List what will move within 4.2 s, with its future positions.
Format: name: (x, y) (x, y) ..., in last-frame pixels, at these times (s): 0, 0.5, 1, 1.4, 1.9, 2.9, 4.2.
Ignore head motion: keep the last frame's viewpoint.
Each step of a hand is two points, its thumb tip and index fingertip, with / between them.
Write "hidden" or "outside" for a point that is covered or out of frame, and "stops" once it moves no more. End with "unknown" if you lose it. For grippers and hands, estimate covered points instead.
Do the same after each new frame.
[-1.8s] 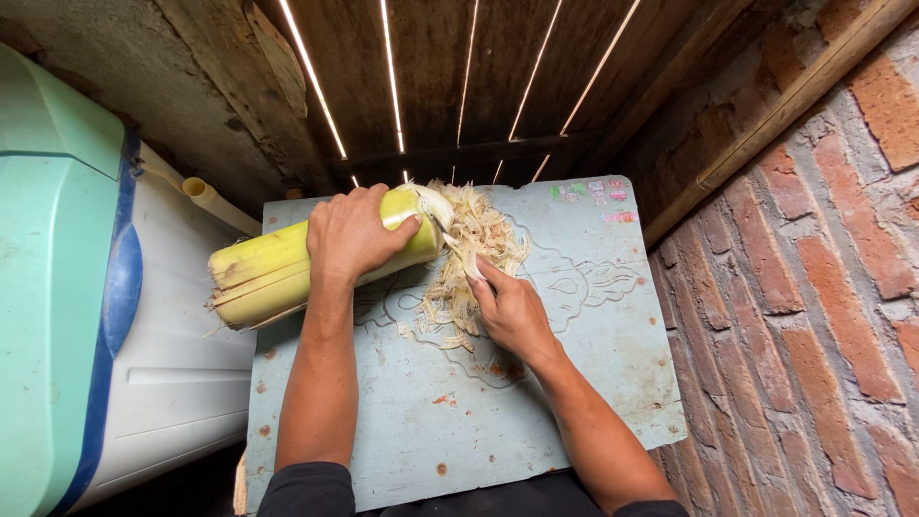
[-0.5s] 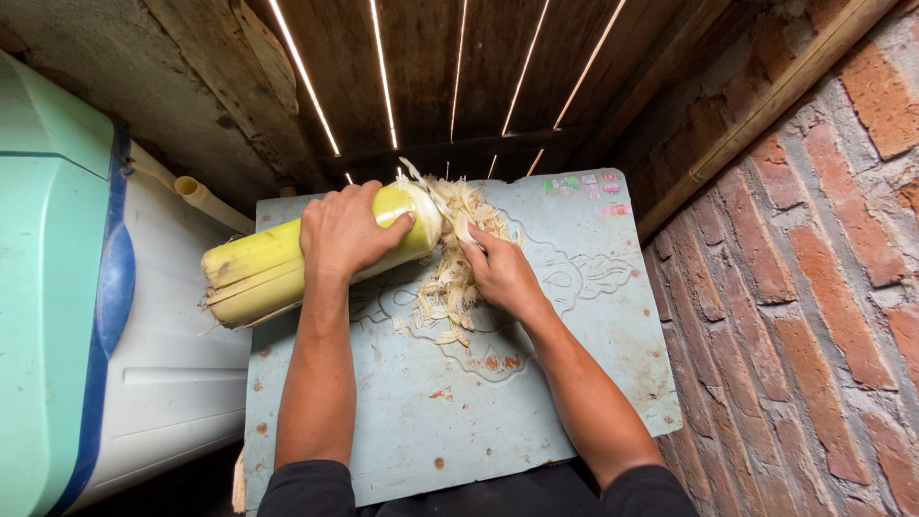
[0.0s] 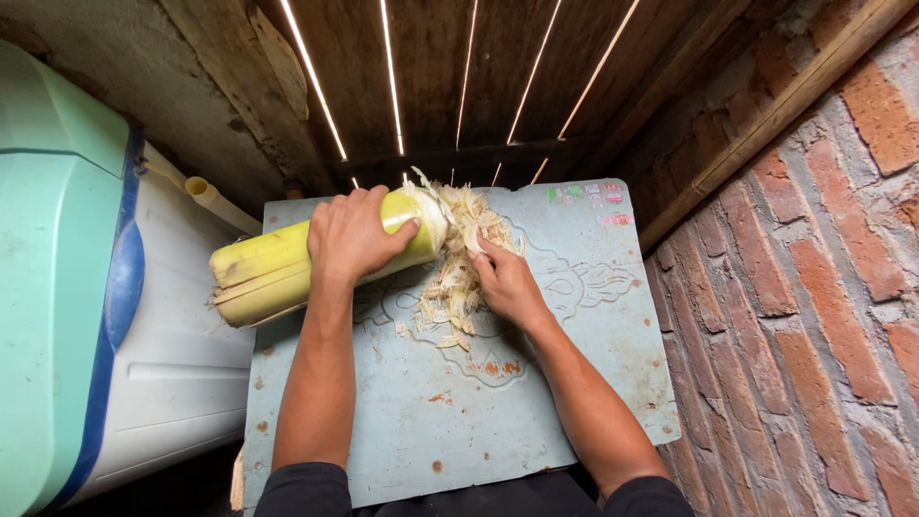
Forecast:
small knife: (465, 240) (449, 259) (447, 254) (436, 238) (437, 238) (448, 247) (448, 228)
left hand: (416, 225)/(382, 194) (415, 236)/(382, 199) (415, 233)/(383, 211) (416, 234)/(382, 200) (417, 238)/(382, 198) (419, 241)/(382, 192) (422, 244)/(384, 191)
right hand: (475, 254)/(478, 238) (477, 293)/(474, 267) (467, 284)/(463, 257) (458, 271)/(456, 245) (461, 270)/(457, 246) (464, 270)/(458, 247) (465, 252)/(465, 231)

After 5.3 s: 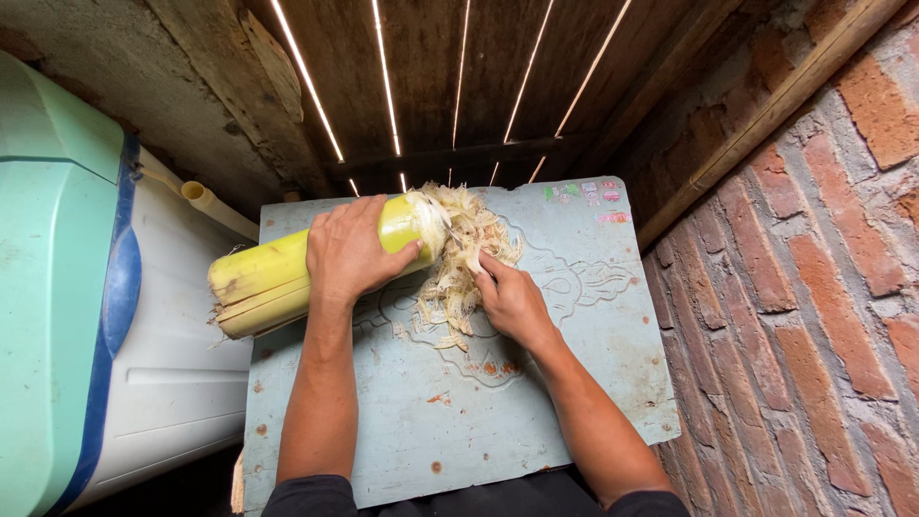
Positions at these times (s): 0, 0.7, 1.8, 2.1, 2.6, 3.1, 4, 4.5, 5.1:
small knife: (462, 246) (460, 234) (426, 233) (439, 248) (440, 236) (447, 229) (430, 247) (428, 240) (454, 268)
left hand: (416, 246)/(377, 196) (419, 245)/(381, 199) (402, 230)/(372, 204) stops
right hand: (476, 268)/(471, 247) (471, 248)/(475, 233) (454, 265)/(443, 238) (466, 279)/(457, 252) (462, 261)/(455, 243) (463, 246)/(464, 227) (455, 279)/(446, 247) (454, 267)/(445, 239) (470, 290)/(462, 260)

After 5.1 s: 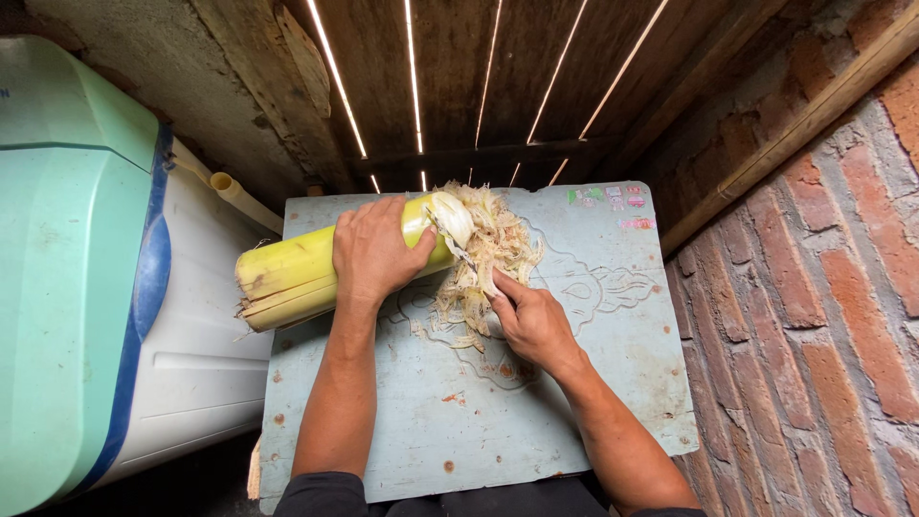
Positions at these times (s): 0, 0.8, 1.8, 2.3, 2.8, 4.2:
small knife: (477, 269) (456, 227) (463, 259) (457, 245) (459, 246) (457, 223)
right hand: (492, 291)/(485, 261) (475, 249)/(472, 229) (492, 297)/(487, 268) (486, 279)/(479, 249) (489, 282)/(482, 256) (486, 255)/(481, 234)

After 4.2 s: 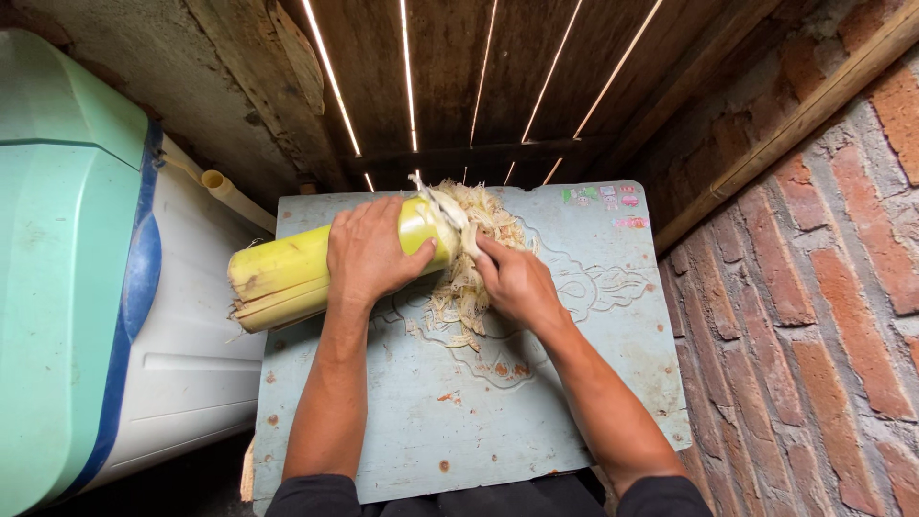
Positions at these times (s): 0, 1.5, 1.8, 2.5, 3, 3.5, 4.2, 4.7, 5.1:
yellow-green banana stem: (342, 261) (341, 244) (341, 249) (343, 247) (343, 248) (341, 246) (342, 254) (348, 236) (340, 257)
small knife: (454, 225) (452, 234) (459, 248) (464, 249) (468, 244) (467, 235) (469, 221) (470, 238) (457, 255)
left hand: (430, 244)/(396, 197) (424, 223)/(394, 200) (427, 224)/(397, 201) (429, 224)/(397, 206) (431, 227)/(397, 205) (429, 227)/(398, 205) (445, 251)/(389, 211) (419, 262)/(397, 174) (425, 233)/(388, 192)
right hand: (482, 258)/(478, 237) (472, 266)/(468, 238) (481, 284)/(479, 252) (480, 280)/(480, 250) (480, 270)/(482, 245) (484, 265)/(485, 245) (478, 243)/(483, 227) (483, 263)/(484, 242) (483, 286)/(481, 260)

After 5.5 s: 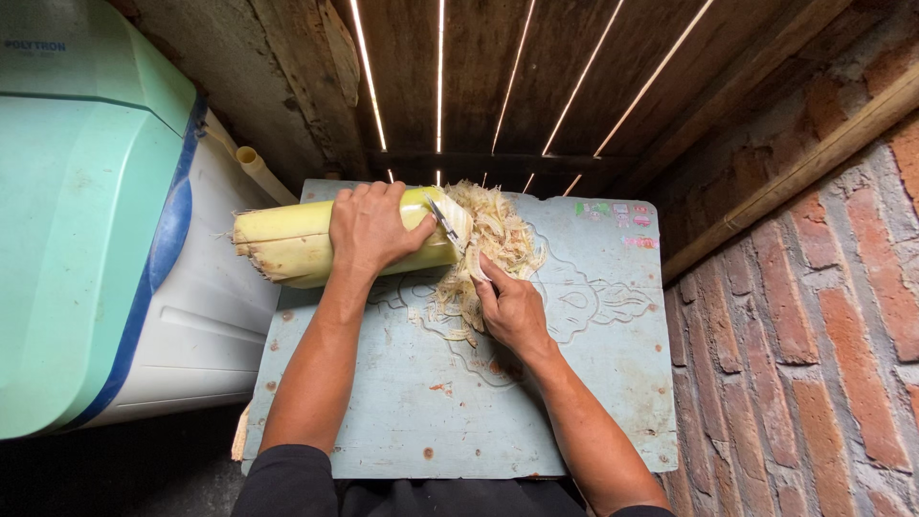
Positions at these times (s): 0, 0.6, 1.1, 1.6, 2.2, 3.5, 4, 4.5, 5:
small knife: (455, 241) (445, 228) (445, 220) (461, 234) (452, 238) (469, 251) (474, 241) stops
left hand: (434, 220)/(394, 196) (433, 229)/(397, 195) (440, 233)/(401, 192) (438, 264)/(398, 197) (431, 222)/(398, 190) (439, 230)/(400, 191) (442, 233)/(399, 193) stops
right hand: (479, 279)/(479, 253) (467, 268)/(466, 238) (468, 260)/(468, 232) (474, 261)/(479, 241) (469, 276)/(470, 248) (482, 285)/(487, 265) (486, 277)/(489, 255) (485, 268)/(488, 248) (484, 254)/(489, 236)

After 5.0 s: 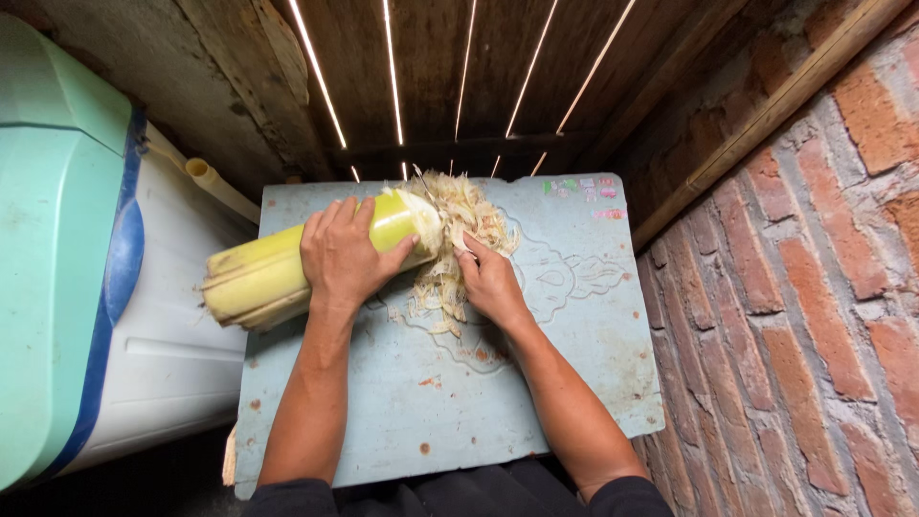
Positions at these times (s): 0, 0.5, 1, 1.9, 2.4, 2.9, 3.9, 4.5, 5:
small knife: (452, 233) (438, 254) (419, 229) (427, 232) (437, 249) (441, 249) (441, 236) (450, 245) (437, 261)
left hand: (415, 239)/(370, 200) (402, 224)/(362, 189) stops
right hand: (459, 251)/(462, 232) (464, 293)/(465, 266) (447, 264)/(443, 240) (448, 265)/(445, 241) (466, 293)/(458, 261) (463, 284)/(457, 250) (459, 268)/(455, 241) (463, 268)/(460, 241) (448, 291)/(444, 257)

